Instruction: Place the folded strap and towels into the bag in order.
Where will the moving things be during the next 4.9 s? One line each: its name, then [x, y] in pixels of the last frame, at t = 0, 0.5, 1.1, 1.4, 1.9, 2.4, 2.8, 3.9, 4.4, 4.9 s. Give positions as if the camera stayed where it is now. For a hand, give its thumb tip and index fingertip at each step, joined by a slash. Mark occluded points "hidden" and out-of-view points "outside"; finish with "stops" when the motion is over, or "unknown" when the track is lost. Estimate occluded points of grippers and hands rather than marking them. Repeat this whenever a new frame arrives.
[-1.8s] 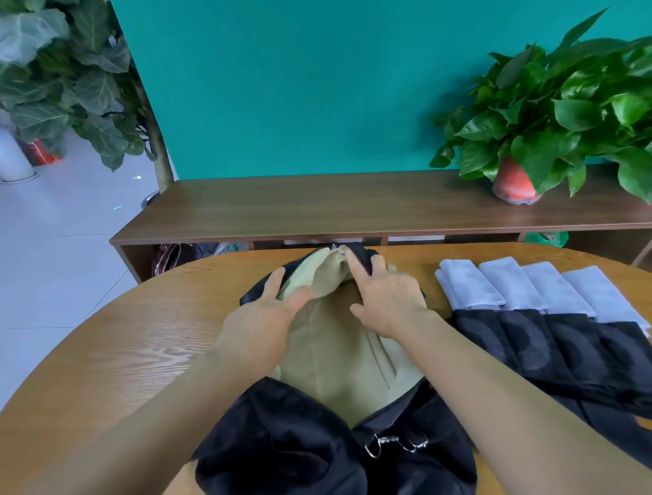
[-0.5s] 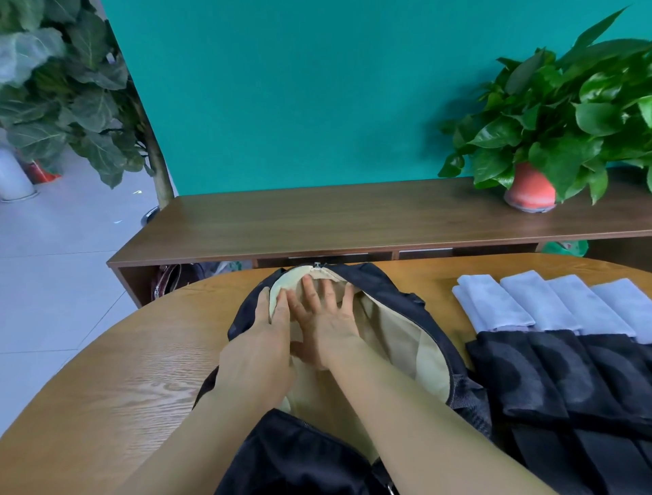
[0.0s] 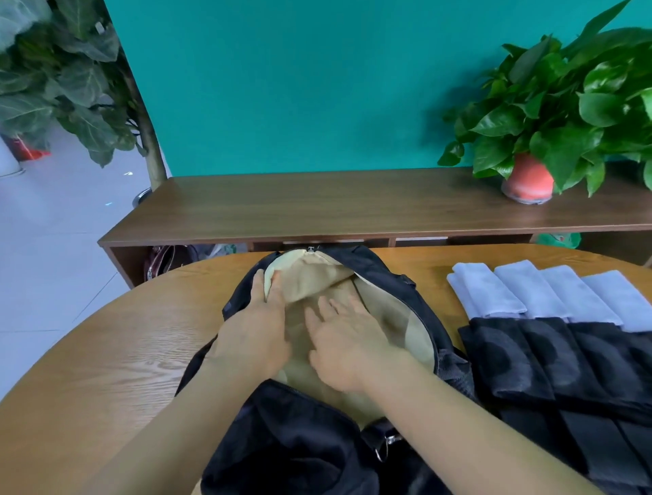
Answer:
black duffel bag with beige lining: [326, 383] [338, 403] [347, 401] [348, 402] [355, 402] [360, 408] [353, 414] [340, 398] [331, 397] [337, 402]
folded black strap: [532, 434] [532, 434] [532, 434] [532, 434] [533, 449] [558, 443] [415, 388] hidden hidden [299, 303]
left hand: [275, 327]/[271, 265] [280, 330]/[272, 262] [299, 349]/[296, 271] [302, 350]/[303, 275] [303, 356]/[304, 276] [298, 356]/[298, 271] [295, 360]/[296, 273] [292, 359]/[285, 271] [291, 354]/[279, 270] [292, 352]/[275, 271]
right hand: [312, 341]/[307, 298] outside/[347, 431] [519, 483]/[518, 439] [530, 489]/[546, 433] [533, 465]/[522, 423] outside/[565, 492] [454, 427]/[435, 404] [293, 322]/[294, 268] [295, 337]/[300, 286] [301, 347]/[292, 302]

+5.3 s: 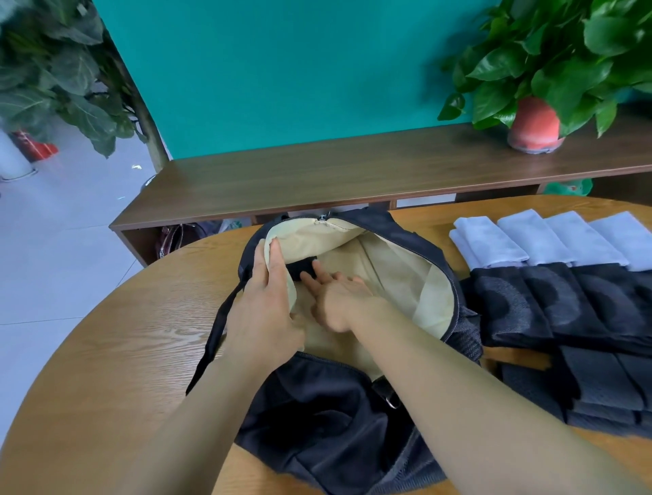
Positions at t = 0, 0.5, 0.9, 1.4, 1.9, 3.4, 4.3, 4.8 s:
black duffel bag with beige lining: [341, 357] [349, 346] [359, 349] [353, 355] [343, 348] [354, 346] stops
folded black strap: [530, 388] [524, 385] [520, 383] [425, 318] [346, 278] [330, 264] stops
folded black strap: [598, 378] [598, 378] [598, 378] [598, 378] [598, 378] hidden hidden [544, 362]
left hand: [291, 315]/[271, 236] [298, 323]/[291, 245] [302, 327]/[296, 247] [294, 324]/[288, 243] [299, 317]/[282, 240] [297, 330]/[291, 251] [295, 332]/[288, 256] [294, 331]/[284, 251]
right hand: [316, 305]/[302, 271] [496, 415]/[485, 376] [543, 425]/[524, 384] [462, 351]/[440, 351] [350, 288]/[341, 276] [555, 363]/[542, 329] [511, 399]/[519, 368] [538, 385]/[536, 380]

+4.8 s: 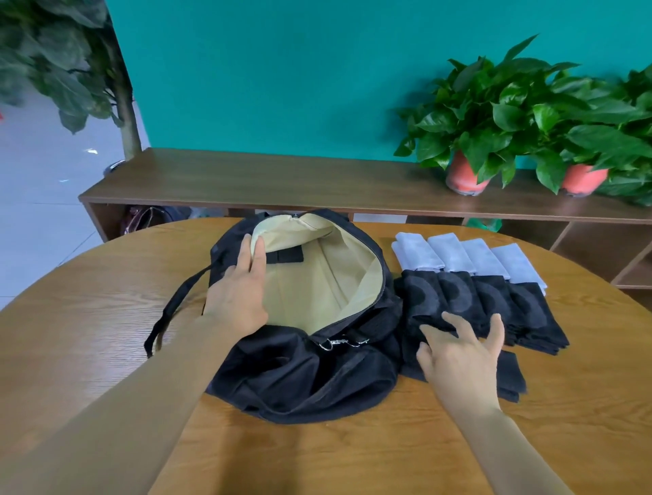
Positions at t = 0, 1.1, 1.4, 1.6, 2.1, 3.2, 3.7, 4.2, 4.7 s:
black duffel bag with beige lining: [304, 318] [294, 318] [295, 317] [296, 317] [299, 319] [303, 321] [293, 325] [287, 328] [293, 331]
folded black strap: [440, 335] [315, 250] [312, 246] [313, 242] [314, 245] [314, 254] stops
folded black strap: [418, 340] [418, 340] [418, 340] [418, 340] [418, 340] [427, 333] [268, 288] [261, 277] [260, 274]
left hand: [254, 299]/[256, 231] [258, 297]/[251, 230] [259, 298]/[252, 230] [258, 299]/[252, 230] [256, 299]/[254, 232] [246, 297]/[243, 231] [243, 305]/[247, 237] [232, 314]/[238, 242] [237, 312]/[242, 244]
right hand: [435, 351]/[433, 347] [318, 267]/[317, 256] [314, 262]/[312, 243] [316, 262]/[316, 235] [312, 273]/[311, 247] [436, 345]/[429, 341] [283, 304]/[276, 299] [258, 290]/[261, 276] [271, 282]/[265, 268]

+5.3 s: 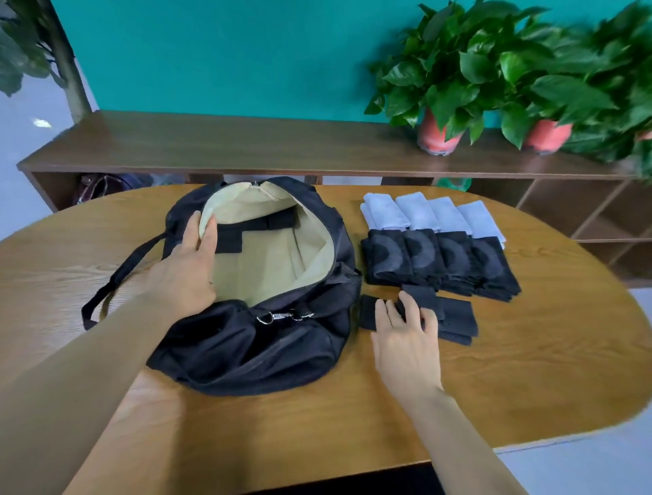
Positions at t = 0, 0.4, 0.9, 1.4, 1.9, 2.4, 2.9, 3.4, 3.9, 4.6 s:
folded black strap: [373, 313] [374, 290] [257, 262] [252, 243] stops
folded black strap: [425, 301] [425, 301] [425, 301] [425, 301] [425, 301] [425, 301] [408, 295] [391, 288] [276, 248] [280, 232]
left hand: [207, 280]/[209, 209] [204, 279]/[207, 205] [203, 268]/[198, 195] [213, 270]/[204, 197] [211, 274]/[209, 203] [217, 280]/[221, 209] [214, 282]/[216, 208] stops
right hand: [384, 344]/[390, 313] [397, 308]/[389, 305] [277, 264]/[267, 268] [265, 252]/[262, 236] [258, 244]/[252, 234] [428, 300]/[429, 278] [376, 319]/[382, 295] [392, 299]/[389, 282] [299, 273]/[291, 265] [282, 246]/[276, 221]

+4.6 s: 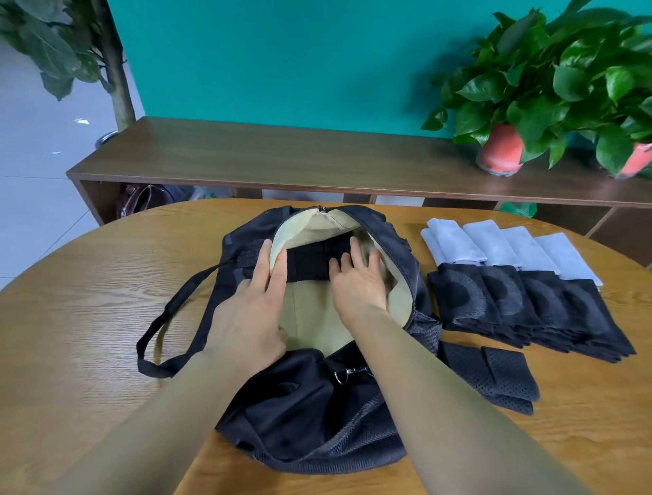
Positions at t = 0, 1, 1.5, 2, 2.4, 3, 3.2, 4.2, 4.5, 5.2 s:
folded black strap: [340, 260] [348, 271] stops
folded black strap: [466, 364] [453, 363] [378, 323] [286, 303] [275, 300] [279, 307] [303, 319] stops
folded black strap: [532, 426] [532, 426] [532, 426] [532, 426] [532, 426] [532, 426] [532, 426] [429, 353] [328, 309] [311, 299]
left hand: [277, 319]/[280, 241] [270, 321]/[277, 244] [271, 323]/[268, 241] [257, 323]/[256, 247] [259, 321]/[253, 247] [264, 329]/[261, 252] [264, 327]/[267, 254] [269, 329]/[270, 254] stops
right hand: [343, 277]/[335, 248] [466, 404]/[456, 372] [399, 353]/[380, 319] [286, 333]/[276, 312] [277, 318]/[264, 288] [297, 339]/[292, 328] [362, 334]/[347, 338] [437, 362]/[423, 336] [353, 313]/[332, 303] [326, 316]/[310, 291]

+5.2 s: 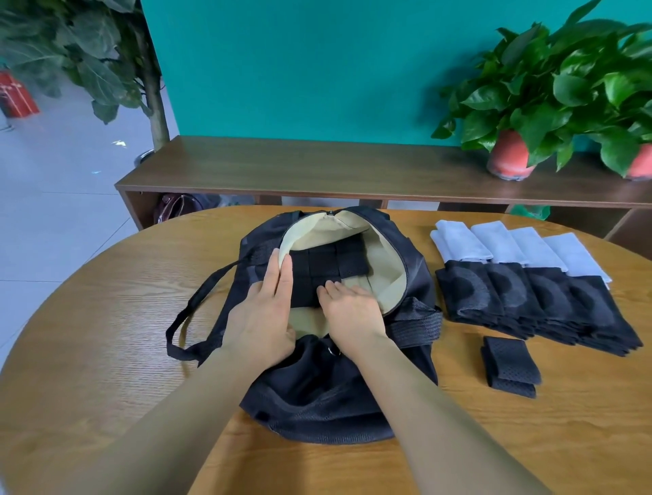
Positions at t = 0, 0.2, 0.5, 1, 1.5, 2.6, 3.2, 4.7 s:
black duffel bag with beige lining: [336, 327] [338, 326] [336, 322] [339, 323] [353, 327] [361, 330] stops
folded black strap: [324, 289] [326, 291] [358, 302] stops
folded black strap: [512, 360] [512, 360] [512, 360] [497, 362] [493, 368] [383, 286] [383, 297] [389, 296]
folded black strap: [512, 388] [512, 388] [512, 388] [512, 388] [512, 388] [512, 388] [512, 388] [482, 374]
left hand: [290, 318]/[286, 249] [290, 321]/[288, 251] [287, 322]/[289, 251] [289, 327]/[296, 256] [305, 324]/[317, 257] [322, 322]/[318, 249] [324, 318]/[317, 238] [307, 326]/[307, 247]
right hand: [338, 307]/[324, 284] [343, 327]/[334, 290] [400, 334]/[385, 311] [484, 374]/[493, 340] [494, 382]/[491, 342] [387, 321]/[383, 288] [395, 317]/[385, 279] [482, 425]/[488, 383]

